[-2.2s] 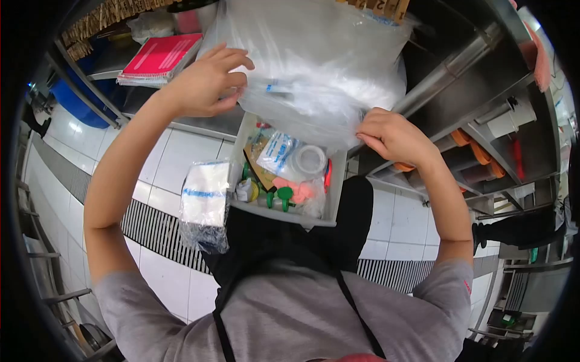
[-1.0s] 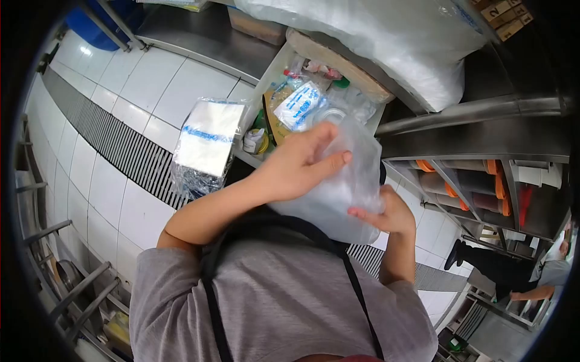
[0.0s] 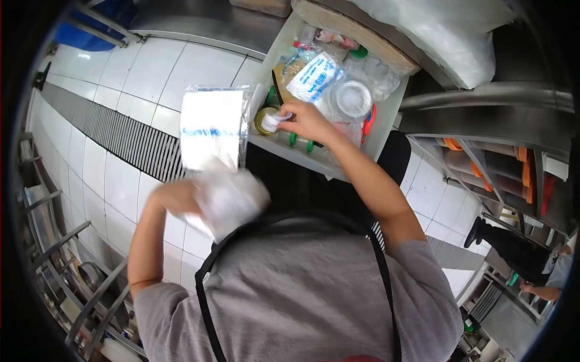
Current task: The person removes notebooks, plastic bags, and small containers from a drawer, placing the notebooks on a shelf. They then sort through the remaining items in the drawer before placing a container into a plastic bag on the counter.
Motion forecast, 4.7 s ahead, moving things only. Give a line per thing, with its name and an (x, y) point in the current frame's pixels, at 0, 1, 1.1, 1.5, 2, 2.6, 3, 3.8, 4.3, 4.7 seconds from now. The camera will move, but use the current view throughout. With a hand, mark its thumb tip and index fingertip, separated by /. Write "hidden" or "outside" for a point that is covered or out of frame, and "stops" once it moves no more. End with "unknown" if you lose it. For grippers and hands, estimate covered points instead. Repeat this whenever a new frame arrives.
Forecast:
translucent plastic bag: (228, 199) (262, 187) stops
small clear jar with white paper inside: (273, 120) (290, 121) (292, 122) (257, 107) (270, 113) (280, 125) (283, 126) (289, 128) (291, 125) (361, 67)
green jar lid: (314, 130) (314, 130) (314, 130) (314, 130) (315, 107) (285, 120) (291, 129) (296, 128) (299, 127) (359, 64)
left hand: (204, 212)/(214, 188) (299, 131)/(295, 103) (299, 129)/(293, 103) (272, 107)/(262, 90) (266, 111)/(268, 91) (295, 128)/(286, 102) (300, 131)/(297, 91) (298, 138)/(282, 80) (297, 137)/(280, 80) (306, 139)/(304, 106)
right hand: (282, 123)/(284, 114) (307, 119)/(303, 111) (328, 85)/(327, 79) (347, 62)/(360, 47) (317, 117)/(306, 102) (280, 122)/(267, 101) (286, 112)/(286, 90) (300, 141)/(287, 114) (292, 138)/(295, 109) (360, 68)/(371, 51)

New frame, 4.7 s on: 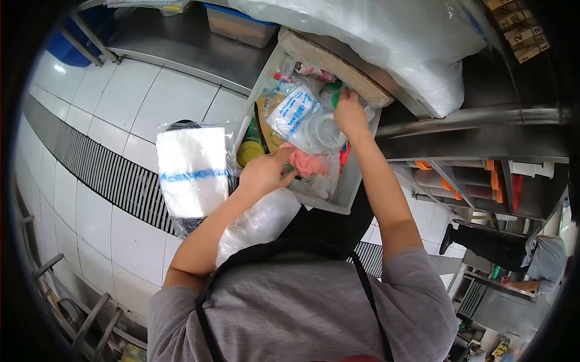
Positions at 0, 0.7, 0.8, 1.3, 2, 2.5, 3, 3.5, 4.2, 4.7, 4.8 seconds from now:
small clear jar with green lid: (284, 174) (284, 174) (284, 173) (342, 106) hidden hidden hidden hidden hidden hidden hidden
clear pack of white bags with blue stripe: (193, 175) (193, 175) (193, 175) (193, 175) (193, 175) (193, 175) (193, 175) (193, 175) (142, 122) (317, 136) (358, 157)
clear wrapper with bold blue print: (292, 111) (292, 111) (292, 111) (292, 111) (292, 111) (292, 111) (291, 112) (308, 79) (320, 121) (401, 146) (387, 135)
stack of white bags with blue stripe: hidden hidden hidden hidden hidden hidden hidden (303, 76) (305, 124) (390, 148) (381, 147)
left hand: (292, 173)/(290, 141) (310, 226)/(323, 214) (309, 228)/(321, 215) (310, 222)/(323, 207) (309, 221)/(320, 208) (310, 221)/(320, 208) (309, 218)/(321, 206) (228, 143)/(215, 118) (111, 120)/(107, 107) (304, 115)/(290, 65) (348, 136)/(340, 73)
right hand: (338, 102)/(348, 84) (297, 145)/(293, 138) (289, 173)/(281, 163) (340, 103)/(343, 98) (348, 94)/(352, 80) (334, 81)/(346, 69) (303, 104)/(312, 84) (318, 92)/(318, 82) (373, 105)/(364, 74) (424, 141)/(428, 127) (415, 129)/(414, 117)

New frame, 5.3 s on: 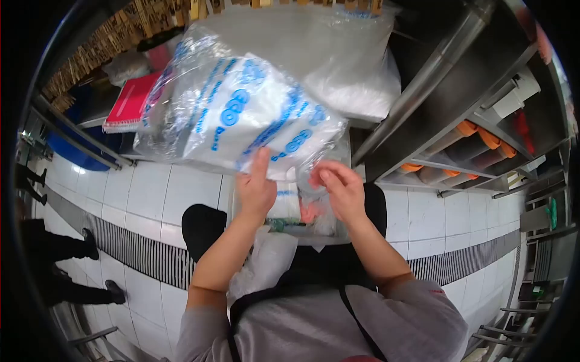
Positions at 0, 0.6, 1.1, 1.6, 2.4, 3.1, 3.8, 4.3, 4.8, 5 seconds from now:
clear pack of white bags with blue stripe: (285, 195) (285, 195) (282, 192) (281, 190) (300, 185) (306, 191) (287, 171) (287, 191) (290, 192) (266, 168)
clear wrapper with bold blue print: (240, 109) (230, 143) (218, 166) (223, 187) (223, 162) (226, 198) (249, 219) (255, 215) (267, 222) (246, 202)
stack of white bags with blue stripe: (267, 113) (264, 151) (260, 177) (344, 184) (366, 195) (329, 181) (290, 162) hidden hidden hidden
left hand: (264, 151)/(263, 138) (232, 167)/(233, 151) (151, 177)/(170, 150) (278, 206)/(278, 193) (288, 170)/(308, 160) (289, 204)/(304, 173) (314, 226)/(335, 200) (305, 224)/(323, 196) (280, 196)/(296, 158) (253, 166)/(248, 137)
right hand: (328, 166)/(323, 155) (299, 161)/(294, 149) (286, 185)/(277, 173) (357, 181)/(354, 173) (381, 199)/(381, 189) (342, 186)/(338, 174) (316, 188)/(306, 185) (298, 187)/(287, 186) (304, 199)/(301, 178) (279, 170)/(276, 153)

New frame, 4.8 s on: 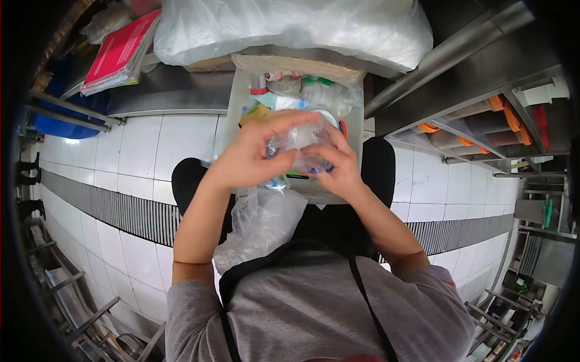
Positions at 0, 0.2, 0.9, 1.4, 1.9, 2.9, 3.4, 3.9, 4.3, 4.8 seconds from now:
clear pack of white bags with blue stripe: (297, 145) (267, 114) (174, 199) stops
clear wrapper with bold blue print: (267, 181) (242, 156) (174, 239) (200, 233) (204, 195) (207, 190) (209, 194) (213, 190) (213, 190) (218, 184)
translucent wrapper with faint blue print: (288, 103) (285, 108) (278, 121) (245, 113) (182, 128) (182, 132) (186, 134) (199, 134) (244, 139) (242, 127)
stack of white bags with blue stripe: hidden hidden (275, 121) (241, 105) (176, 129) (173, 132) (178, 135) (190, 133) (239, 135) (236, 127)
left hand: (285, 150)/(308, 103) (252, 112)/(245, 77) (203, 227)/(209, 215) (201, 186)/(215, 175) (170, 146)/(179, 142) (184, 153)/(185, 151) (186, 156)/(188, 158) (197, 158)/(198, 150) (199, 147)/(204, 136) (201, 129)/(205, 132)
right hand: (311, 153)/(310, 127) (284, 117)/(280, 97) (291, 105)/(289, 96) (262, 76)/(256, 76) (236, 98)/(238, 102) (249, 96)/(249, 95) (232, 121)/(233, 120) (220, 132)/(220, 127) (260, 130)/(261, 119) (283, 109)/(278, 108)

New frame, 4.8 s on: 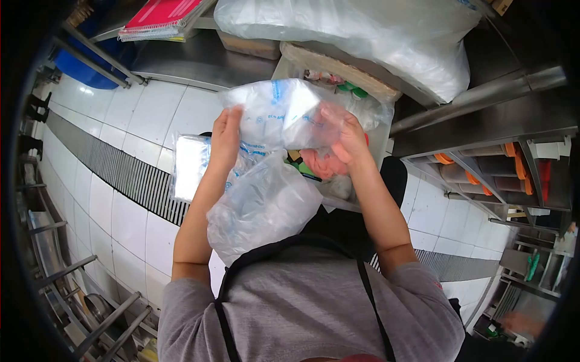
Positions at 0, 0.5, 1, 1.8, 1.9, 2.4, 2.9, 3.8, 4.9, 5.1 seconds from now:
clear wrapper with bold blue print: (243, 163) (235, 159) (237, 161) (241, 161) (242, 159) (240, 152) (227, 166) (242, 169) (215, 168) (212, 168)
translucent wrapper with faint blue print: (281, 114) (282, 118) (286, 110) (280, 104) (285, 107) (282, 103) (278, 109) (281, 100) (260, 112) (258, 119)
stack of white bags with blue stripe: (276, 112) (287, 115) (288, 109) (281, 103) (285, 105) (284, 101) (281, 109) (284, 101) (282, 121) (284, 131)
left hand: (241, 105)/(243, 109) (244, 98)/(250, 100) (262, 108)/(258, 94) (261, 96)/(260, 94) (260, 92)/(259, 92) (259, 85)/(261, 85) (251, 91)/(250, 88) (258, 94)/(258, 88) (228, 92)/(227, 85) (238, 105)/(229, 88)
right hand: (325, 108)/(321, 105) (343, 100)/(333, 95) (343, 103)/(331, 95) (343, 106)/(336, 103) (349, 109)/(340, 104) (321, 124)/(323, 116) (347, 97)/(346, 97) (344, 105)/(336, 93) (342, 101)/(314, 100) (325, 116)/(306, 112)

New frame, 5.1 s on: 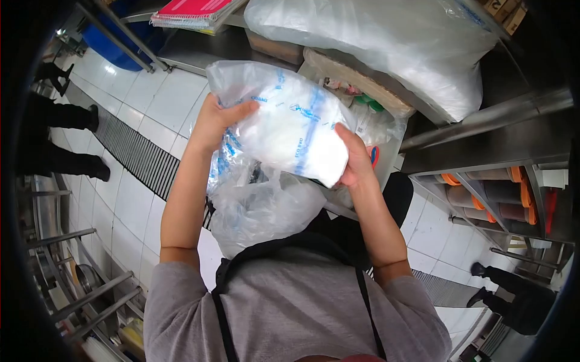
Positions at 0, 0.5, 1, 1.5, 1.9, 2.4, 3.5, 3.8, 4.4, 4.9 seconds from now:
clear pack of white bags with blue stripe: (209, 150) (209, 150) (209, 150) (209, 150) (208, 155) (208, 161) (228, 175) (233, 163) (236, 185) (236, 185)
clear wrapper with bold blue print: (225, 156) (203, 145) (155, 153) (178, 212) (178, 215) (164, 227) (217, 226) (200, 215) (224, 153) (238, 161)
translucent wrapper with faint blue print: (275, 116) (250, 118) (194, 118) (250, 222) (229, 220) (228, 233) (222, 215) (240, 209) (280, 115) (290, 132)
stack of white bags with blue stripe: (297, 131) (290, 144) (327, 135) (296, 227) (306, 182) (275, 165) (237, 167) hidden hidden hidden
left hand: (257, 100)/(251, 83) (200, 77)/(209, 71) (139, 106)/(139, 85) (260, 186)/(230, 173) (230, 174)/(231, 167) (228, 197)/(234, 155) (284, 221)/(302, 202) (248, 178)/(248, 149) (242, 96)/(242, 73) (258, 95)/(262, 71)
right hand: (338, 121)/(320, 116) (317, 143)/(307, 131) (348, 139)/(342, 127) (323, 221)/(303, 215) (322, 174)/(318, 161) (303, 156)/(297, 145) (259, 182)/(251, 178) (273, 191)/(270, 184) (346, 105)/(342, 100) (320, 139)/(304, 115)

